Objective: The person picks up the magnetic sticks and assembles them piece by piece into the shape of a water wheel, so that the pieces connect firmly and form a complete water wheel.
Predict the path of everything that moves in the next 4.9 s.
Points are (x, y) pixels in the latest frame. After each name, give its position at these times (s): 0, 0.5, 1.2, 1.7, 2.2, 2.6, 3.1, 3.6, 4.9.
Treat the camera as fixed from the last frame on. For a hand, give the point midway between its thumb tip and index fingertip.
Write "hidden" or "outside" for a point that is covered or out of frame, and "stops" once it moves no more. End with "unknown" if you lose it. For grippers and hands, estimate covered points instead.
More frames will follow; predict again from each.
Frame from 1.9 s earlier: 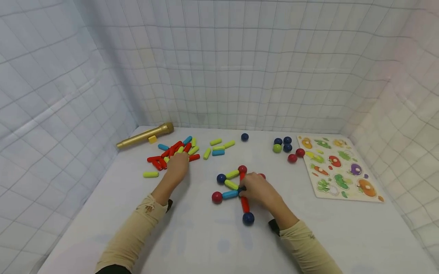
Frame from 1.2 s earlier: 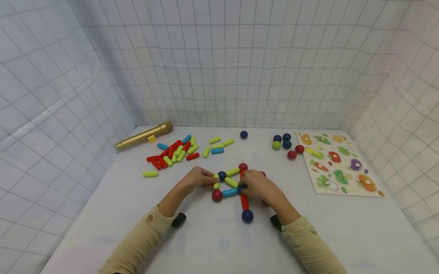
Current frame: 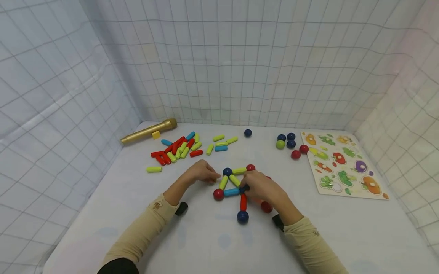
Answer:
lime green magnetic stick: (224, 183) (228, 175) (237, 169) (237, 169) (237, 169) (239, 170) (238, 169) (249, 167) hidden
lime green magnetic stick: (154, 169) (159, 169) (182, 171) (220, 184) (222, 186) (223, 183) (223, 182) (230, 173) (242, 165)
left hand: (210, 176) (153, 168) (176, 169) (211, 181) (216, 183) (217, 180) (173, 156) (155, 158) (215, 175)

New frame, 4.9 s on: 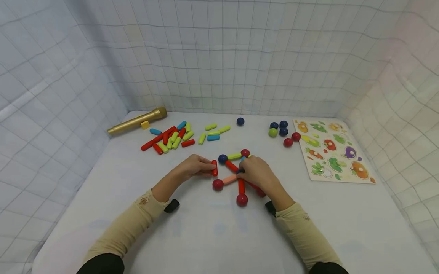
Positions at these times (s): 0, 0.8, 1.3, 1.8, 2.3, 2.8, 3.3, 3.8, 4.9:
lime green magnetic stick: (235, 156) (234, 157) (235, 158) (246, 157) (246, 157) (246, 156) (246, 156) (246, 156) hidden
red magnetic stick: (215, 168) (219, 171) (220, 171) (227, 162) (228, 161) stops
red magnetic stick: hidden hidden hidden hidden (159, 152) (194, 161) (217, 177) (220, 181) (215, 171)
left hand: (208, 166) (213, 169) (202, 162) (151, 150) (153, 156) (187, 160) (211, 176) (213, 179) (207, 169)

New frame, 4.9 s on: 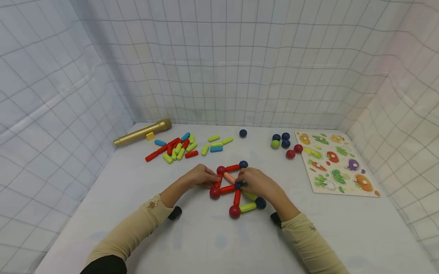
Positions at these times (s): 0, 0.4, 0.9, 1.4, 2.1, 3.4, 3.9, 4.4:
lime green magnetic stick: hidden (262, 195) (256, 202) (256, 203) (256, 203) (255, 199) stops
red magnetic stick: (233, 168) (232, 168) (225, 171) (225, 171) (226, 171) (221, 171) stops
red magnetic stick: (218, 181) (218, 180) (227, 182) (228, 181) (229, 181) (224, 181) stops
red magnetic stick: (191, 154) (193, 154) (190, 152) (211, 180) (218, 189) stops
left hand: (211, 179) (186, 153) (186, 155) (204, 178) (212, 187) (191, 178) (160, 156) (170, 158)
right hand: (231, 188) (231, 187) (231, 186) (230, 186) (230, 186) (252, 190) stops

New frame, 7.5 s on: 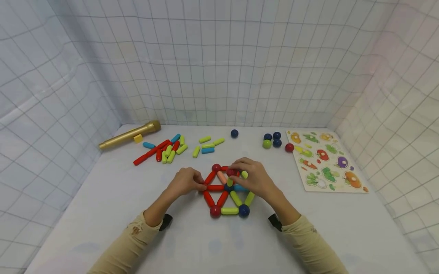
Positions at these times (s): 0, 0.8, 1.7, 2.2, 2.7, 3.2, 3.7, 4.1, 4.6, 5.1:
lime green magnetic stick: hidden hidden hidden (216, 153) (228, 158) stops
lime green magnetic stick: hidden hidden hidden hidden hidden hidden hidden (210, 145) (219, 160) (219, 162)
left hand: (198, 187) (189, 149) (177, 145) (206, 148) (218, 155) (179, 142) (176, 143) (203, 147) (212, 160) (211, 163)

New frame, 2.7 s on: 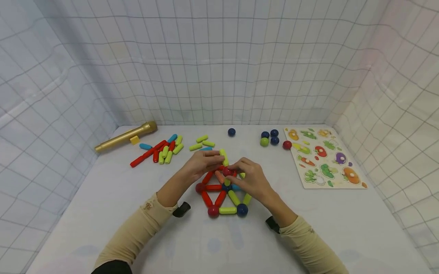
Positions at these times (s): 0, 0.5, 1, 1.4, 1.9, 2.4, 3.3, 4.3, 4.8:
red magnetic ball: (287, 145) (287, 145) (287, 145) (287, 145) (287, 145) (287, 145) (287, 145) (219, 141) (216, 150)
lime green magnetic stick: hidden hidden hidden (206, 145) (215, 160) stops
left hand: (215, 155) (175, 142) (173, 144) (200, 147) (209, 160) (208, 163) (196, 188) stops
right hand: (221, 174) (220, 174) (221, 174) (221, 174) (220, 175) (220, 175) (252, 144) (213, 142) (207, 149)

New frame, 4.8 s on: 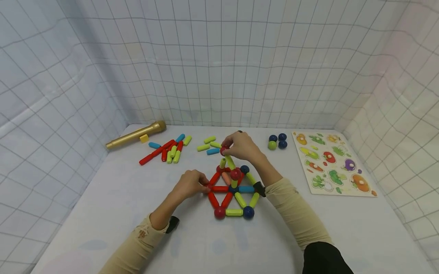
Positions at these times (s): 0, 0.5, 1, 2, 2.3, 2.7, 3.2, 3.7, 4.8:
red magnetic stick: (213, 200) (213, 200) (211, 194) stops
blue magnetic stick: (213, 151) (213, 151) (213, 151) (214, 150) (217, 156) (223, 164) stops
left hand: (203, 188) (203, 188) (202, 182) (207, 150) (210, 155) (216, 163) (196, 161) (168, 150) (204, 172)
right hand: (215, 150) (214, 154) (226, 177) stops

